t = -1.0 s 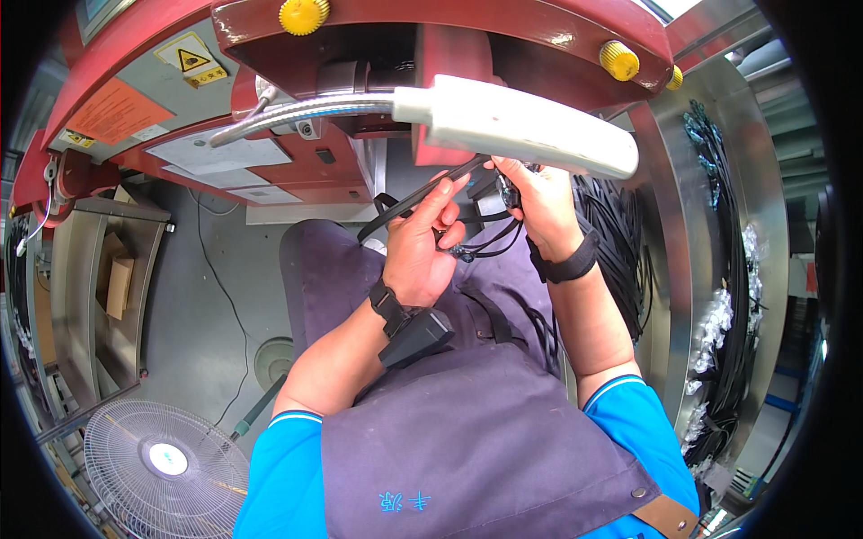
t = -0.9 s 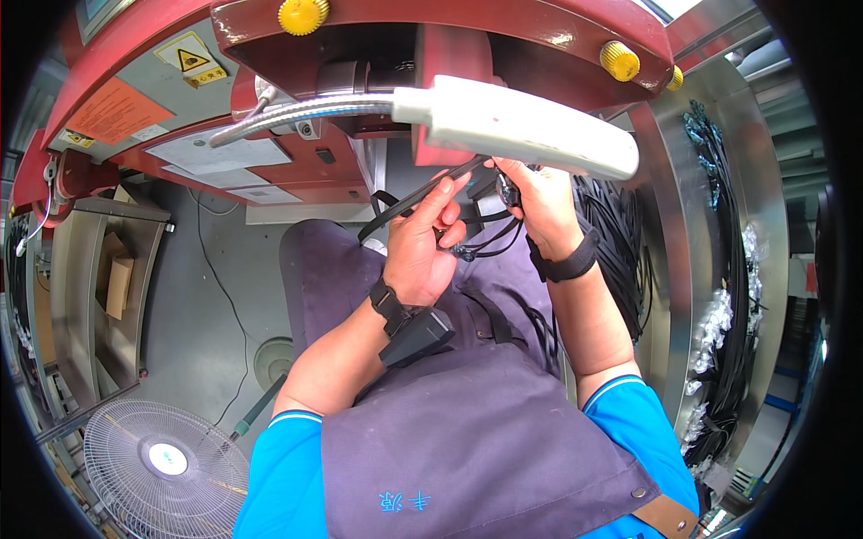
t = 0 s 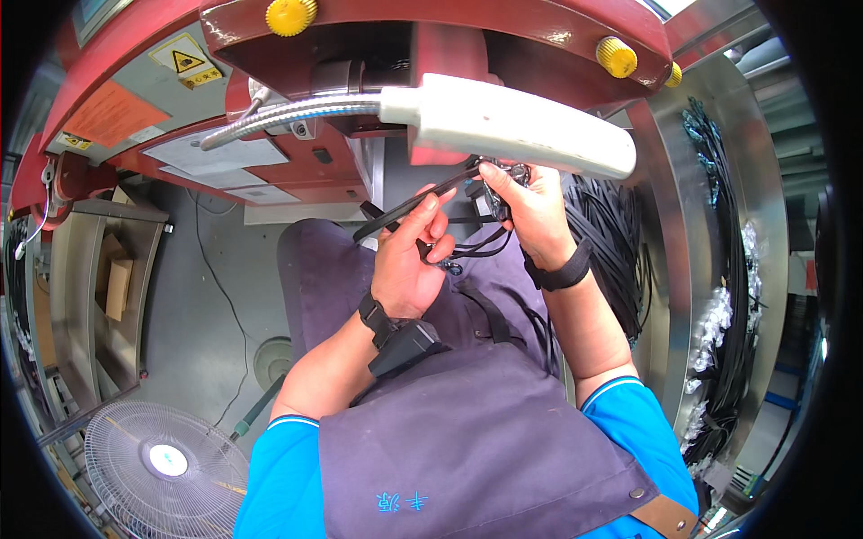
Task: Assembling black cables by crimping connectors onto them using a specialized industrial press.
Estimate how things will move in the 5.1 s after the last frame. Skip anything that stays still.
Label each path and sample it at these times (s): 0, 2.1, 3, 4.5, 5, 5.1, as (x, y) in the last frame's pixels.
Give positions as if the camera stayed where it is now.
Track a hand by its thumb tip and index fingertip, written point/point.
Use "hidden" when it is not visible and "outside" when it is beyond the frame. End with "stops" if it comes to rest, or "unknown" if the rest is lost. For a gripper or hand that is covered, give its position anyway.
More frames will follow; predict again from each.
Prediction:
bunch of black cables with metal connectors: (488, 206) (456, 258) (366, 217) (394, 198) (419, 193) (421, 203)
left hand: (425, 196)/(434, 188) (460, 247)/(450, 259) (355, 230)/(355, 232) (368, 228)/(376, 234) (398, 229)/(404, 236) (399, 233)/(404, 242)
right hand: (486, 163)/(486, 161) (464, 273)/(469, 253) (360, 227)/(365, 225) (373, 199)/(368, 187) (396, 199)/(400, 193) (398, 204)/(401, 199)

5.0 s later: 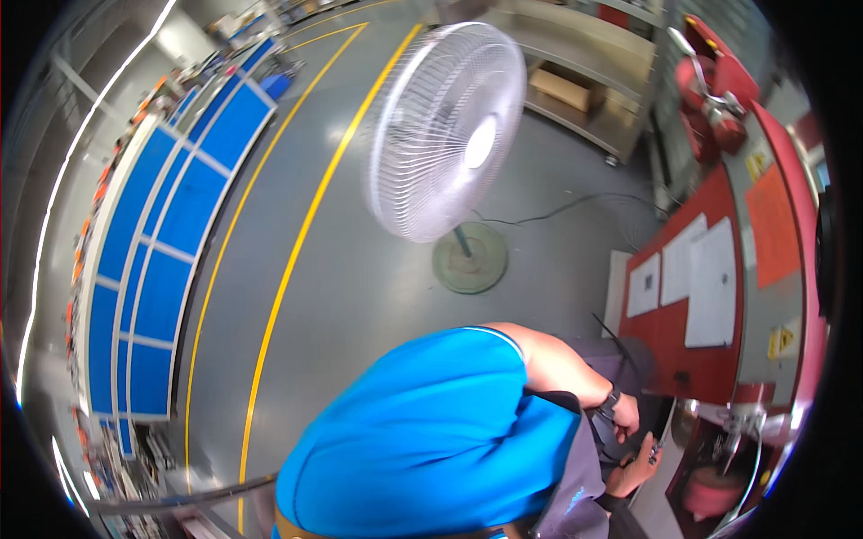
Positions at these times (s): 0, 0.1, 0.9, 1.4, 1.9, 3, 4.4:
bunch of black cables with metal connectors: (651, 454) (646, 456) (602, 516) (621, 498) (637, 511) stops
black cable with metal connector: (614, 342) (613, 338) (660, 426) (665, 443) (664, 459) (672, 463) (673, 465)
left hand: (630, 437)/(623, 440) (629, 438)/(620, 440) (668, 431)/(657, 440) (671, 449)/(667, 459) (661, 469)/(664, 472) (668, 474)/(666, 480) unknown
right hand: (653, 438)/(654, 439) (650, 441)/(651, 441) (622, 518)/(630, 511) (637, 487)/(643, 478) (650, 500)/(654, 495) (675, 502)/(670, 499) (674, 503)/(671, 499)

